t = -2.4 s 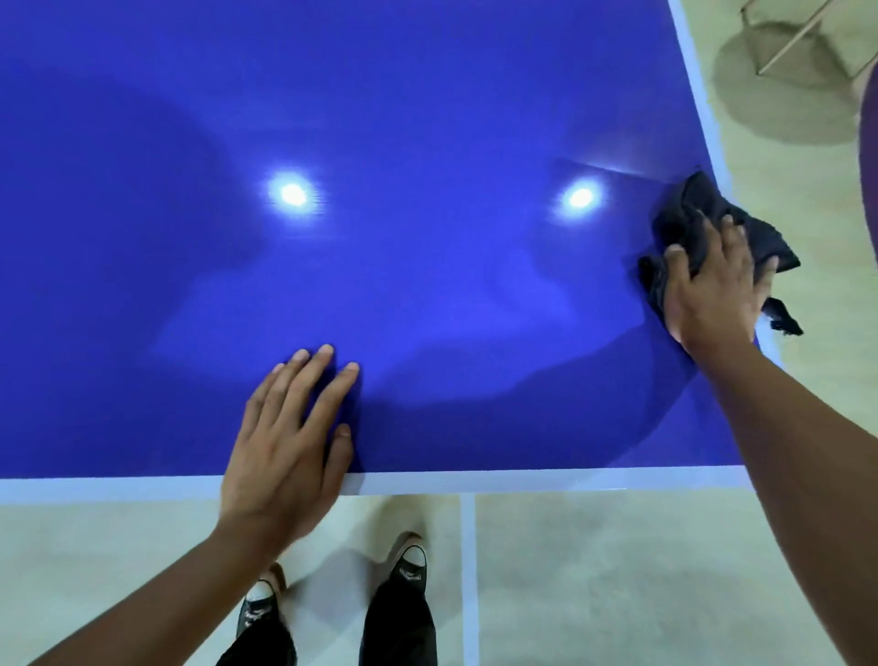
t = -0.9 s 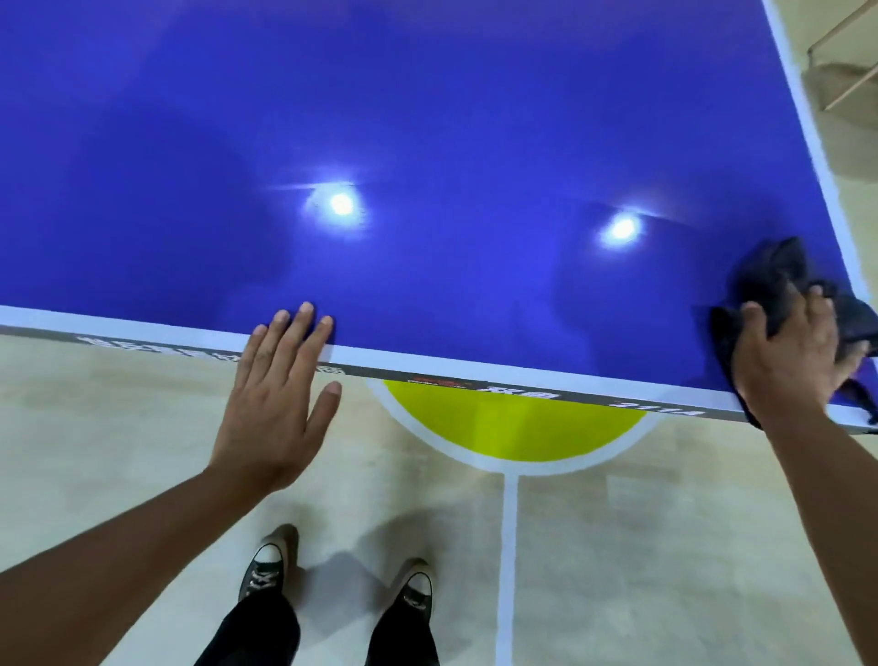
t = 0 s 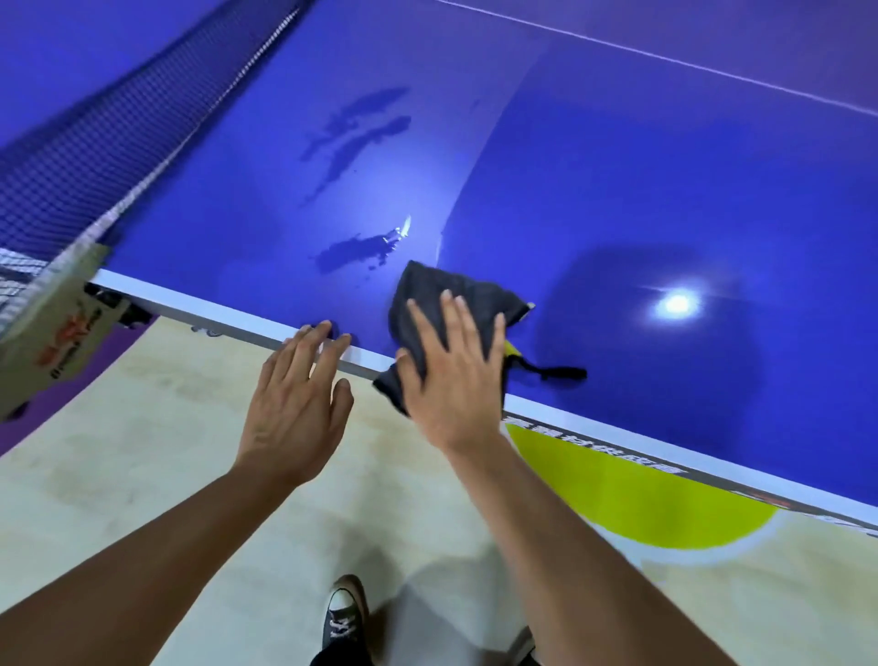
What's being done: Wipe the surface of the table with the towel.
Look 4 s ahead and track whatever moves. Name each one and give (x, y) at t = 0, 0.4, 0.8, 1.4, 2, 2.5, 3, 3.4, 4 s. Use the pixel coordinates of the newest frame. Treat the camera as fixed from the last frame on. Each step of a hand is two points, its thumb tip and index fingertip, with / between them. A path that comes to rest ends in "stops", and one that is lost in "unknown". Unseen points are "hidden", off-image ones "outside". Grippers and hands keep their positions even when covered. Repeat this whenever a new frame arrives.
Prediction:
dark grey towel: (450, 334) (429, 275) (473, 192) (521, 56) (503, 45) (431, 138) (350, 266) (326, 260) (413, 106)
left hand: (339, 383)/(340, 345) (291, 320)/(296, 295) (358, 225)/(363, 209) (346, 66)/(342, 53) (346, 63)/(345, 51) (321, 83)/(326, 74) (224, 203)/(231, 173) (226, 202)/(233, 182) (323, 69)/(331, 49)
right hand: (407, 349)/(419, 305) (389, 275)/(407, 238) (437, 185)/(455, 160) (494, 48)/(507, 34) (477, 41)/(487, 27) (400, 134)/(418, 113) (307, 270)/(332, 232) (287, 264)/(305, 226) (387, 105)/(404, 86)

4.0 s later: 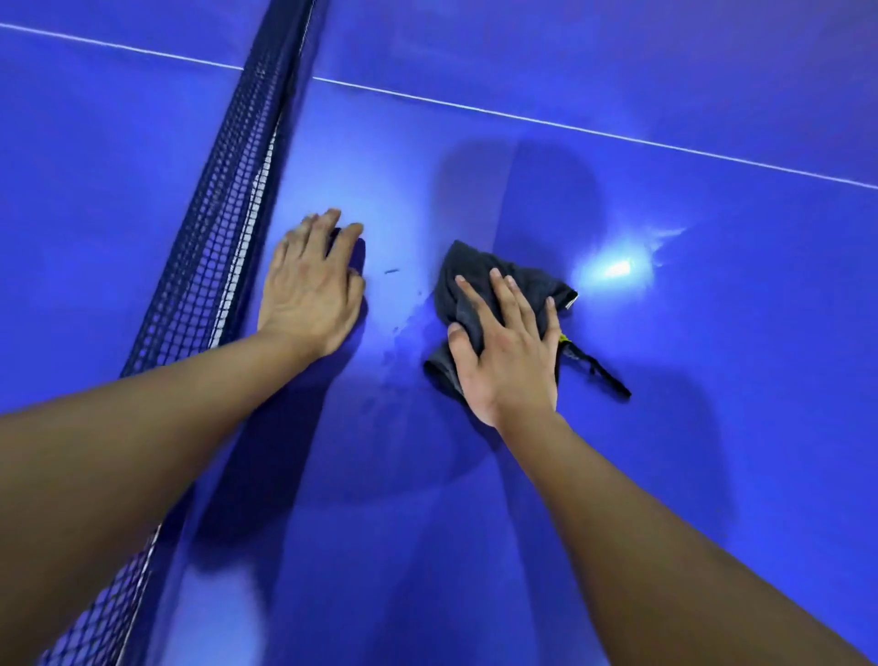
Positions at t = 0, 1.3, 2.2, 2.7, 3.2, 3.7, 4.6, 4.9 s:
dark grey towel: (497, 319) (444, 238) outside (338, 491) (229, 650) (312, 319) (324, 119) (400, 109)
left hand: (349, 275)/(348, 234) (346, 249)/(347, 222) outside/(236, 632) (77, 612)/(107, 520) (110, 538)/(140, 460) (212, 425)/(228, 376) (310, 322)/(300, 281) (311, 324)/(302, 280)
right hand: (461, 325)/(470, 280) (406, 247)/(406, 207) outside (281, 510)/(295, 438) outside/(158, 612) (261, 339)/(264, 288) (279, 119)/(285, 89) (363, 104)/(379, 79)

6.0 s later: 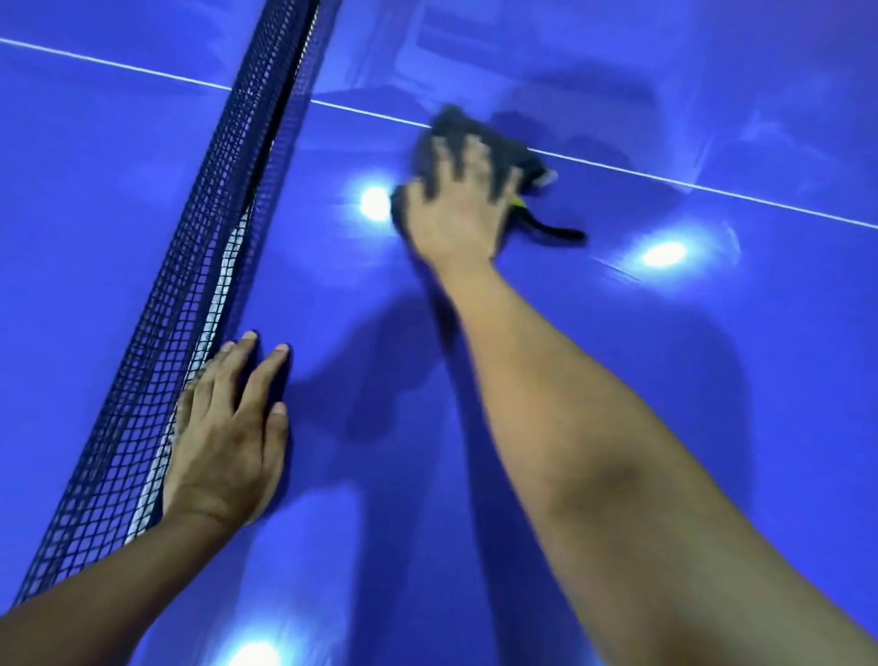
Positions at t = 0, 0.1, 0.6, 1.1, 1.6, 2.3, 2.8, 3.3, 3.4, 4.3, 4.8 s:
dark grey towel: (469, 178) (350, 174) (711, 304) (492, 316) (383, 406) (835, 531) (395, 423) (278, 505) (382, 518) outside outside
left hand: (278, 407)/(275, 352) (277, 404)/(276, 351) (278, 403)/(275, 349) (284, 504)/(276, 443) outside/(347, 590) outside/(432, 613) outside outside outside outside outside
right hand: (421, 186)/(445, 145) (300, 197)/(313, 151) (674, 291)/(704, 264) (445, 325)/(461, 275) (342, 433)/(341, 372) (786, 522)/(815, 477) (343, 446)/(358, 383) (227, 546)/(241, 473) (332, 553)/(349, 482) outside/(461, 615) outside

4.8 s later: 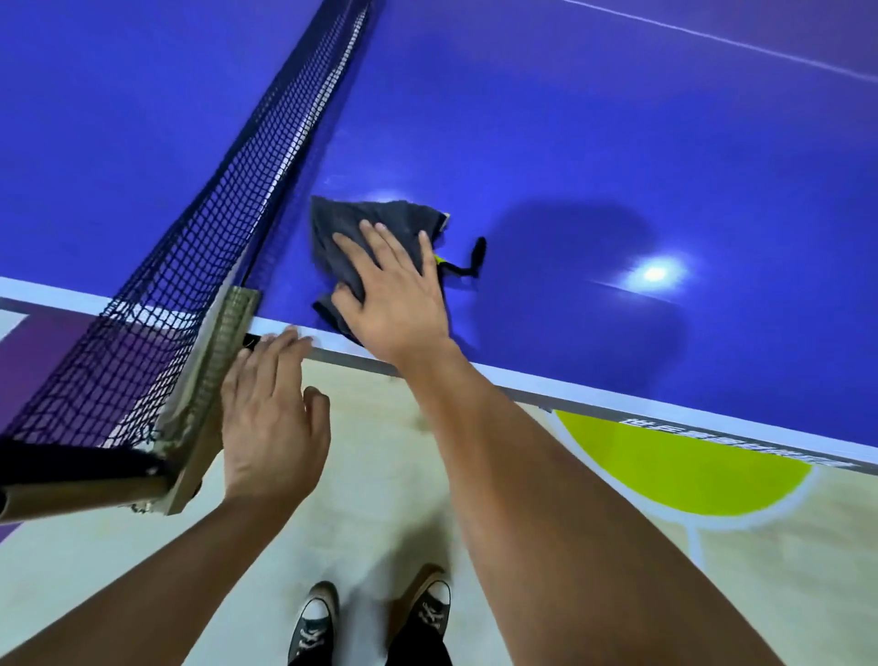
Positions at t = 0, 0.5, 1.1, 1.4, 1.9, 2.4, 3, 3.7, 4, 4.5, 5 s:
dark grey towel: (376, 268) (751, 368) (761, 281) (747, 201) (733, 80) (728, 78) (685, 259) (585, 348) (543, 388) (338, 385) outside
left hand: (305, 393)/(303, 343) (517, 373)/(521, 338) (633, 272)/(626, 250) (634, 184)/(628, 167) (636, 123)/(622, 117) (625, 140)/(619, 125) (533, 330)/(523, 300) (454, 410)/(448, 342) (432, 394)/(436, 345) (92, 432)/(112, 368) outside
right hand: (344, 285)/(346, 237) (707, 360)/(733, 325) (715, 280)/(738, 245) (708, 199)/(730, 171) (702, 76)/(718, 61) (698, 77)/(710, 60) (640, 269)/(654, 231) (542, 375)/(552, 316) (535, 419)/(529, 362) (313, 418)/(331, 327) outside

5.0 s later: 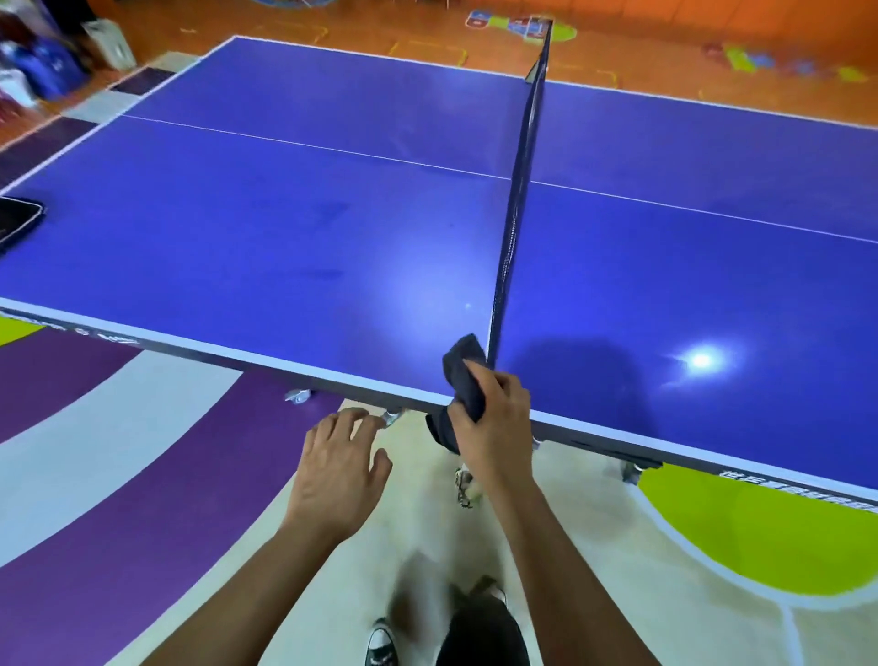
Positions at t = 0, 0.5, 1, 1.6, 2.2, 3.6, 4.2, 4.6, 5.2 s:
dark grey towel: (465, 391) (444, 354) (450, 367) (471, 289) (496, 186) (414, 335) (392, 349) (404, 279) (452, 195)
left hand: (375, 453)/(374, 432) (358, 410)/(358, 406) (364, 372)/(371, 365) (402, 267)/(404, 256) (408, 238)/(406, 222) (364, 298)/(369, 280) (337, 320)/(343, 311) (364, 254)/(367, 241) (391, 201)/(392, 190)
right hand: (457, 403)/(467, 364) (419, 361)/(434, 336) (423, 365)/(445, 341) (450, 289)/(468, 269) (483, 182)/(494, 172) (390, 338)/(402, 314) (367, 351)/(376, 327) (383, 280)/(391, 262) (436, 191)/(443, 180)

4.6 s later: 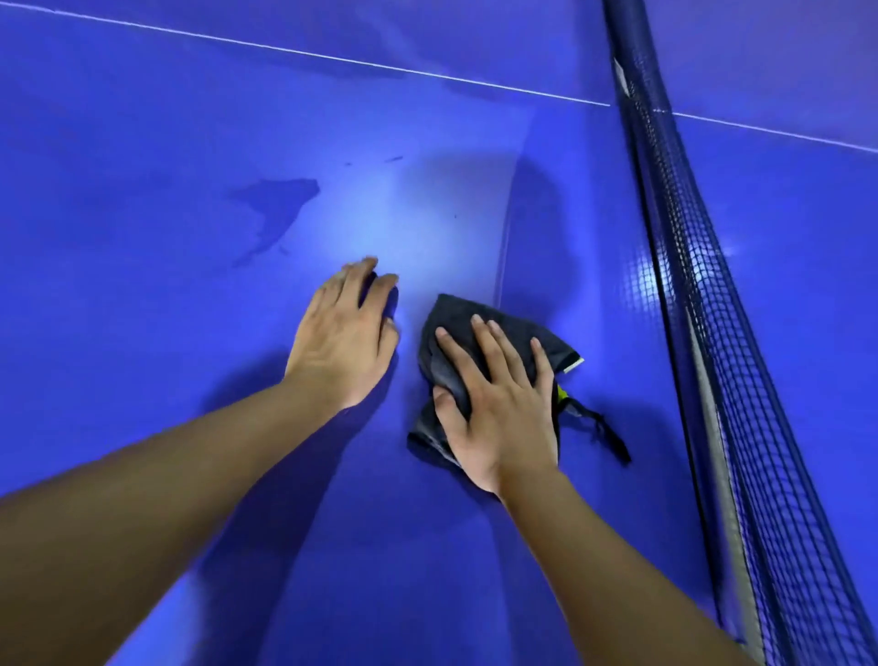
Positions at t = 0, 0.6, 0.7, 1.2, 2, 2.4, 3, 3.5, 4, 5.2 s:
dark grey towel: (491, 378) (520, 146) (523, 126) (524, 112) (432, 402) (366, 600) (378, 327) (433, 128) (407, 102) (147, 576)
left hand: (384, 318)/(382, 280) (408, 169)/(400, 141) (407, 168)/(400, 140) (407, 160)/(402, 138) (290, 476)/(316, 429) (194, 642)/(226, 568) (208, 322)/(233, 294) (238, 219)/(243, 189) (239, 215)/(246, 187) outside/(5, 505)
right hand: (445, 385)/(450, 332) (489, 138)/(494, 111) (492, 121)/(497, 95) (491, 103)/(498, 77) (383, 410)/(391, 351) (302, 621)/(318, 538) (332, 330)/(349, 281) (399, 124)/(413, 96) (375, 96)/(384, 73) (79, 589)/(114, 508)

